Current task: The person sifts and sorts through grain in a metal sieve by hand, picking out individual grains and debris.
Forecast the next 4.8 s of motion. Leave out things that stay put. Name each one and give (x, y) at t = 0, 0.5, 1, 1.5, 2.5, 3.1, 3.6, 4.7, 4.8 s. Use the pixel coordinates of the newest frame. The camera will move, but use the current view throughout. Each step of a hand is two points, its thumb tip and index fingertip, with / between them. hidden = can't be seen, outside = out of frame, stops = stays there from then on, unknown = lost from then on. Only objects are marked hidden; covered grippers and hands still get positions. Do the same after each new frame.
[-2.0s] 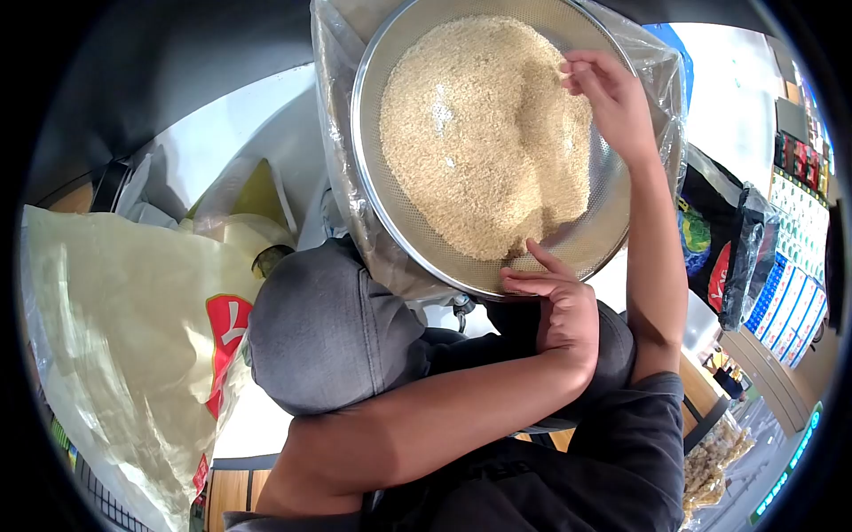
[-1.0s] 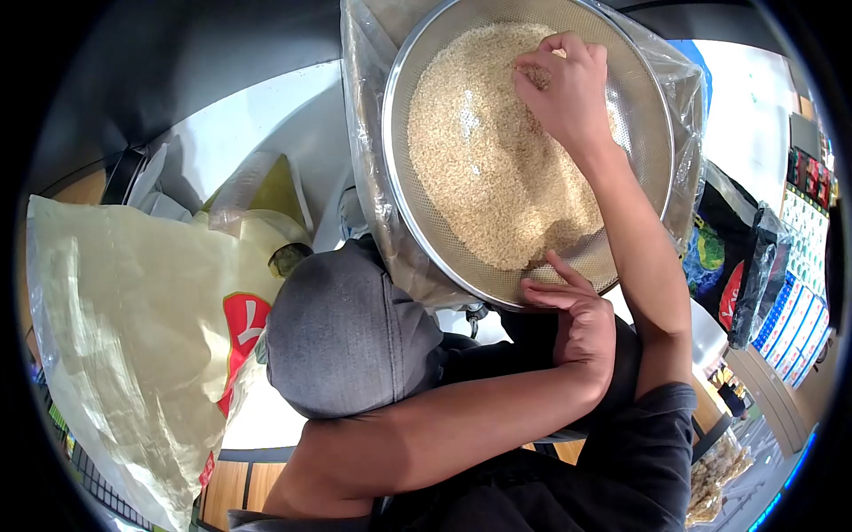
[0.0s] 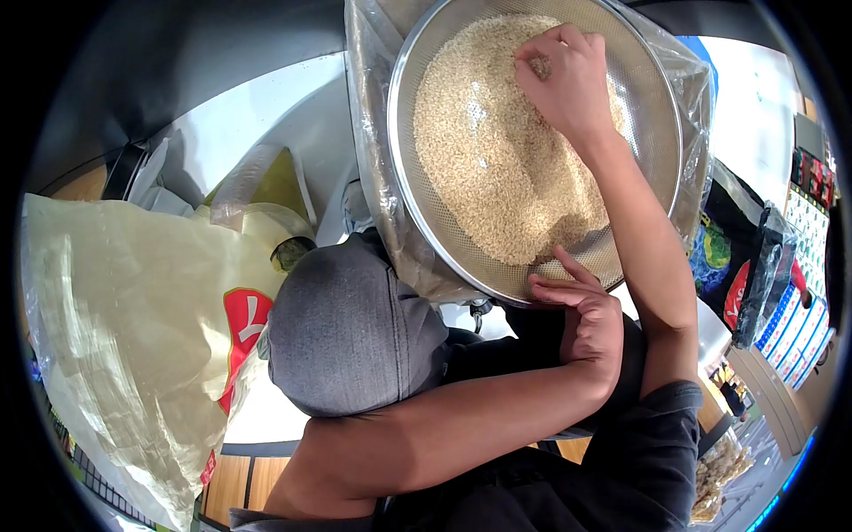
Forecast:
pile of pale grain: (513, 138) (517, 139) (517, 139) (509, 147) (517, 138) (545, 135) (539, 137) (526, 138) (526, 137)
left hand: (559, 282)/(558, 250) (559, 283)/(558, 250) (561, 281)/(557, 250) (556, 286)/(556, 249) (539, 292)/(554, 253) (559, 98)/(584, 87) (578, 133)/(587, 114) (531, 51)/(533, 42) (531, 52)/(534, 42)
right hand: (526, 64)/(524, 52) (664, 49)/(668, 43) (622, 44)/(620, 26) (520, 64)/(515, 54) (608, 52)/(599, 39) (693, 122)/(687, 109) (690, 128)/(689, 119) (679, 129)/(680, 119) (679, 130)/(680, 119)

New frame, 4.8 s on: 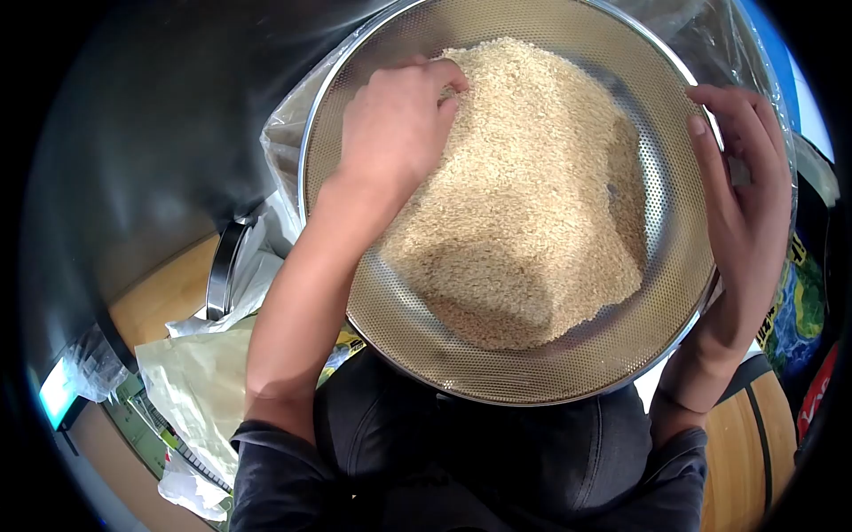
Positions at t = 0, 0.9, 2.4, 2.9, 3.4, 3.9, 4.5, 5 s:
left hand: (449, 102)/(453, 85) (450, 94)/(446, 77) (462, 90)/(456, 77) (462, 91)/(458, 78) (472, 96)/(486, 90) (587, 197)/(604, 178) (489, 108)/(490, 102) (498, 79)/(495, 64)
right hand: (698, 122)/(694, 99) (695, 122)/(691, 98) (693, 131)/(690, 105) (692, 131)/(689, 105) (696, 131)/(693, 106) (627, 228)/(637, 188) (739, 128)/(741, 108) (670, 151)/(659, 131)

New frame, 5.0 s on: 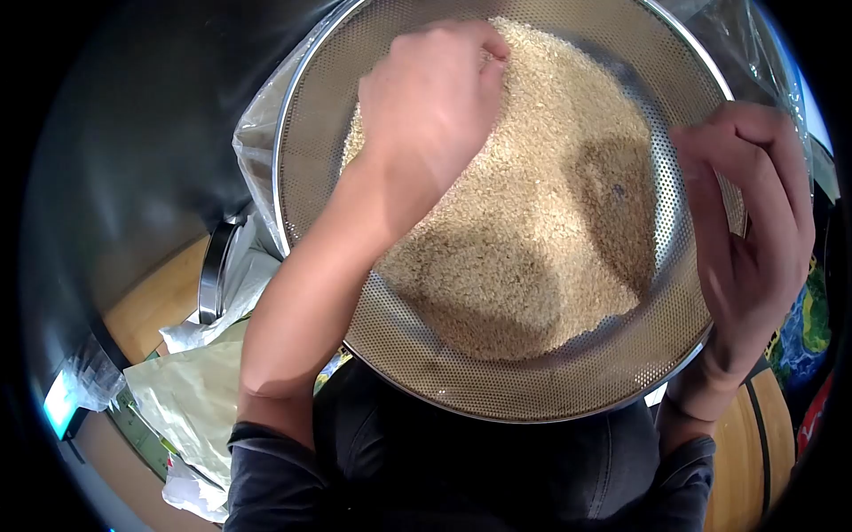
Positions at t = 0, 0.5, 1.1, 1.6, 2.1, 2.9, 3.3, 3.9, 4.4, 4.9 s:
small pinch of grains: hidden hidden (541, 68) (579, 98) (645, 180) (627, 255) (629, 254) hidden hidden hidden
left hand: (491, 66)/(488, 49) (493, 64)/(489, 47) (531, 86)/(527, 70) (588, 128)/(593, 108) (644, 204)/(624, 191) (618, 282)/(605, 254) (617, 285)/(612, 257) (537, 210)/(546, 189) (491, 111)/(464, 62) (517, 69)/(513, 66)
right hand: (695, 157)/(686, 135) (687, 158)/(684, 140) (687, 160)/(686, 140) (685, 172)/(688, 148) (676, 199)/(678, 165) (657, 287)/(669, 255) (661, 268)/(677, 250) (785, 142)/(777, 117) (692, 184)/(681, 178) (680, 176)/(672, 170)

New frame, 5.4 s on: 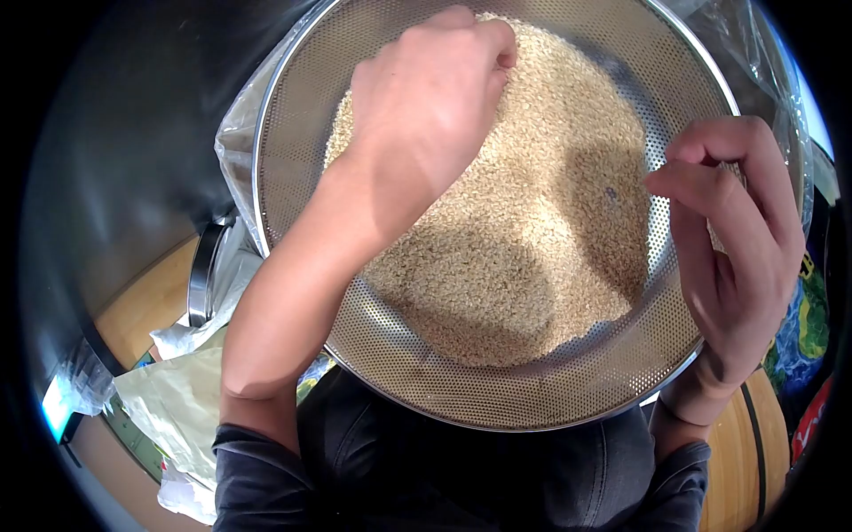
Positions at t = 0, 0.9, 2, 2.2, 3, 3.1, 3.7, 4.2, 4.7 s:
left hand: (511, 69)/(508, 65) (479, 68)/(480, 57) (511, 66)/(507, 61) (497, 86)/(485, 56) (580, 194)/(605, 154) (543, 102)/(565, 41) (478, 319)/(510, 270) (446, 161)/(495, 126) (571, 266)/(584, 251)
right hand: (673, 189)/(671, 187) (671, 194)/(668, 183) (676, 193)/(671, 188) (670, 199)/(665, 185) (752, 182)/(758, 154) (787, 151)/(787, 128) (771, 160)/(771, 110) (759, 179)/(763, 132) (748, 200)/(757, 156)

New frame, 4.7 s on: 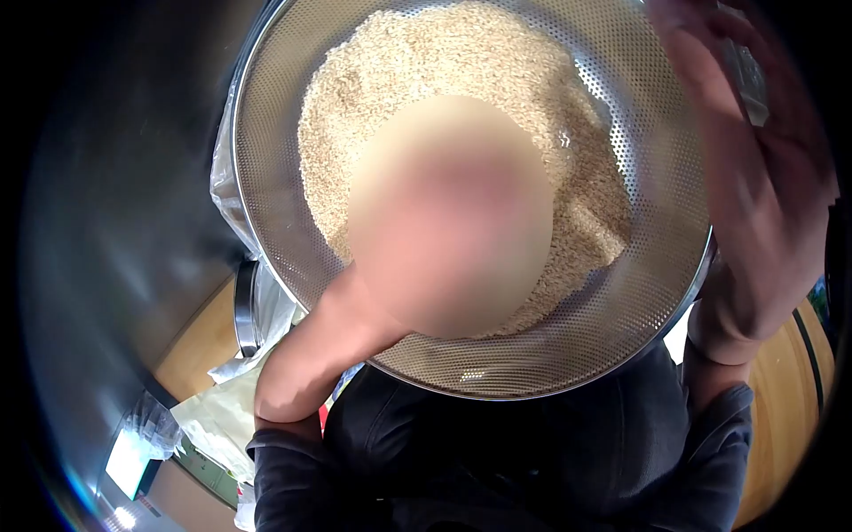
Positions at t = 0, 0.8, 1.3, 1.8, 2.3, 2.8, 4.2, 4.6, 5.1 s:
left hand: (527, 220)/(533, 201) (506, 208)/(505, 199) (527, 200)/(525, 177) (532, 136)/(585, 105) (398, 101)/(419, 42) (509, 257)/(538, 213) (453, 87)/(451, 76) (465, 94)/(465, 57) (509, 137)/(513, 115)
right hand: (683, 76)/(659, 13) (612, 84)/(578, 37) (597, 109)/(569, 71) (622, 173)/(629, 123) (702, 10)/outside (730, 37)/(684, 3) (622, 81)/(592, 65) (614, 96)/(588, 72) (580, 137)/(572, 102)

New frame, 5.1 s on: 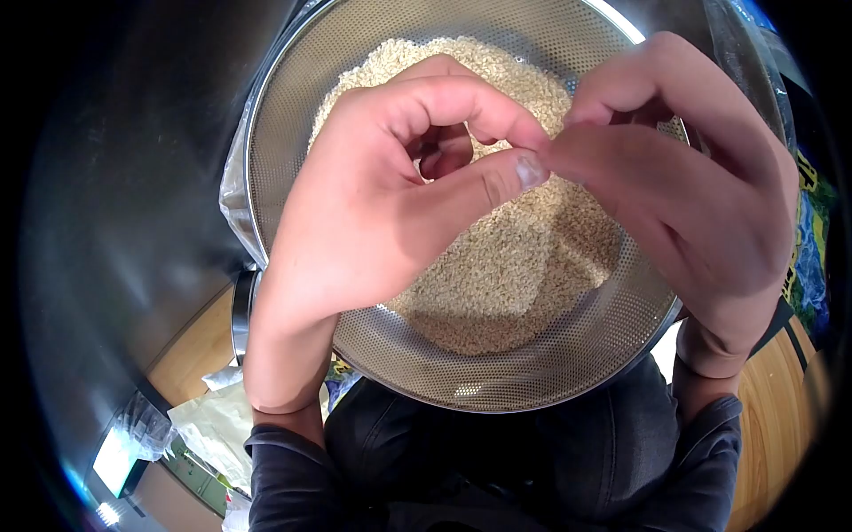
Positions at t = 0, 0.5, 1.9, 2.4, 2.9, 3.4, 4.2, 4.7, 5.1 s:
pile of pale grain: (463, 197) (463, 197) (466, 199) (473, 197) (478, 200) (478, 200) (490, 194) (500, 197) (500, 197)
left hand: (511, 171)/(515, 152) (524, 167)/(525, 153) (495, 139)/(495, 132) (503, 138)/(510, 129) outside (502, 68)/(507, 62) (495, 167)/(501, 151) (494, 162)/(497, 156) outside
right hand: (572, 177)/(567, 147) (596, 166)/(579, 123) (632, 101)/(628, 82) (643, 100)/(644, 97) (637, 129)/(682, 135) (641, 130)/(675, 134) (634, 131)/(663, 125) (631, 129)/(655, 120) (644, 133)/(679, 138)

